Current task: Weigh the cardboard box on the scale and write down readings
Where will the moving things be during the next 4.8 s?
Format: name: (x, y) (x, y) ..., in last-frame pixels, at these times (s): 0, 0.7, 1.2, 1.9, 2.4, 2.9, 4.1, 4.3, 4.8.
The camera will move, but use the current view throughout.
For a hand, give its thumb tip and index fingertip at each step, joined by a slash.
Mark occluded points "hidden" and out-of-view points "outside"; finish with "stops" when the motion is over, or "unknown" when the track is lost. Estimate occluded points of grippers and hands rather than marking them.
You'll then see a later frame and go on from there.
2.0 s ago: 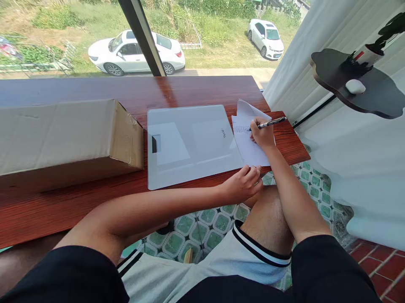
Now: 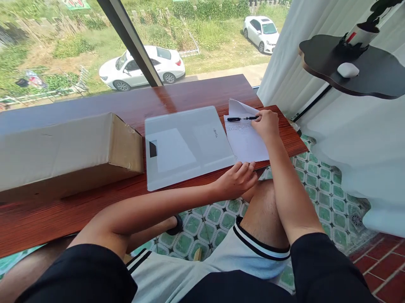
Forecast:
brown cardboard box: (73, 156) (73, 156) (73, 156) (73, 156) (73, 156) (72, 158) (68, 157) (65, 157) (43, 147)
left hand: (251, 180)/(252, 174) (233, 191)/(243, 184) (95, 167)/(87, 146) outside outside unknown
right hand: (254, 121)/(253, 116) (248, 119)/(247, 116) (248, 122)/(249, 117) (181, 120)/(175, 117) (123, 173)/(128, 142) (121, 176)/(123, 147) (111, 173)/(116, 158) (111, 172)/(117, 159) (103, 168)/(108, 149)

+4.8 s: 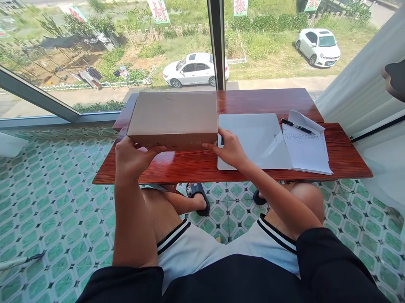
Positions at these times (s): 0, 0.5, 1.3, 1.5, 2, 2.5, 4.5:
brown cardboard box: (175, 120) (200, 111) (248, 110) (254, 111) (257, 115) (257, 118) (264, 119)
left hand: (167, 148)/(151, 142) (190, 140)/(173, 135) (231, 136)/(219, 130) (236, 136)/(225, 131) (240, 139)/(231, 134) (242, 142)/(232, 136) (215, 172)/(209, 153)
right hand: (203, 143)/(206, 131) (244, 117)/(233, 128) (306, 97)/(295, 124) (308, 99)/(302, 124) (301, 114)/(302, 125) (300, 114)/(301, 126) unknown

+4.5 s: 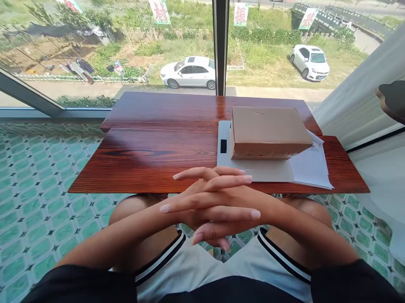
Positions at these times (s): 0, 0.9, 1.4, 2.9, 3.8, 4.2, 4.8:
left hand: (217, 185)/(210, 163) (208, 201)/(190, 216) (208, 199)/(192, 212) (210, 191)/(202, 193) (209, 189)/(205, 193) (210, 192)/(203, 193) (212, 192)/(203, 192)

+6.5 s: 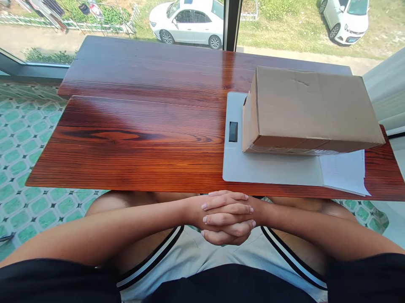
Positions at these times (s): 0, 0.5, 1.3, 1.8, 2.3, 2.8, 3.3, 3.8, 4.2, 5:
left hand: (212, 192)/(205, 194) (214, 193)/(208, 194) (210, 190)/(209, 194) (212, 193)/(202, 196) (212, 193)/(200, 196) (211, 192)/(201, 196) (212, 193)/(198, 199) (210, 194)/(199, 196) (207, 197)/(195, 208) (207, 197)/(196, 208)

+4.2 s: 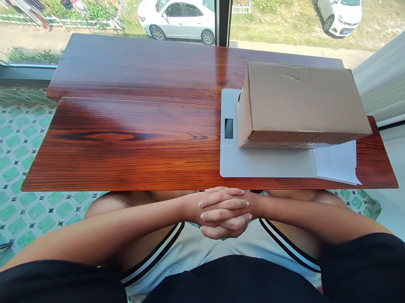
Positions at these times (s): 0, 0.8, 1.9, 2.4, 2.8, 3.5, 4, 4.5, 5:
left hand: (206, 193)/(194, 204) (206, 193)/(195, 204) (205, 191)/(196, 194) (205, 192)/(195, 197) (205, 193)/(193, 199) (204, 192)/(198, 193) (204, 190)/(204, 191) stops

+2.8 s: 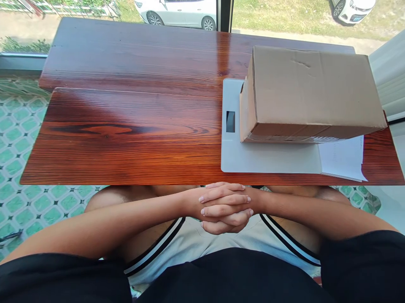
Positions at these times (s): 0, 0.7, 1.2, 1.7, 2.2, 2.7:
left hand: (206, 188)/(194, 193) (205, 187)/(199, 188) (204, 185)/(205, 186) (204, 187)/(206, 184) (203, 188)/(206, 187) (202, 188)/(201, 187)
right hand: (240, 187)/(251, 194) (238, 188)/(252, 193) (238, 189)/(251, 192) (236, 188)/(247, 191) (238, 189)/(246, 190) (236, 189)/(242, 189)

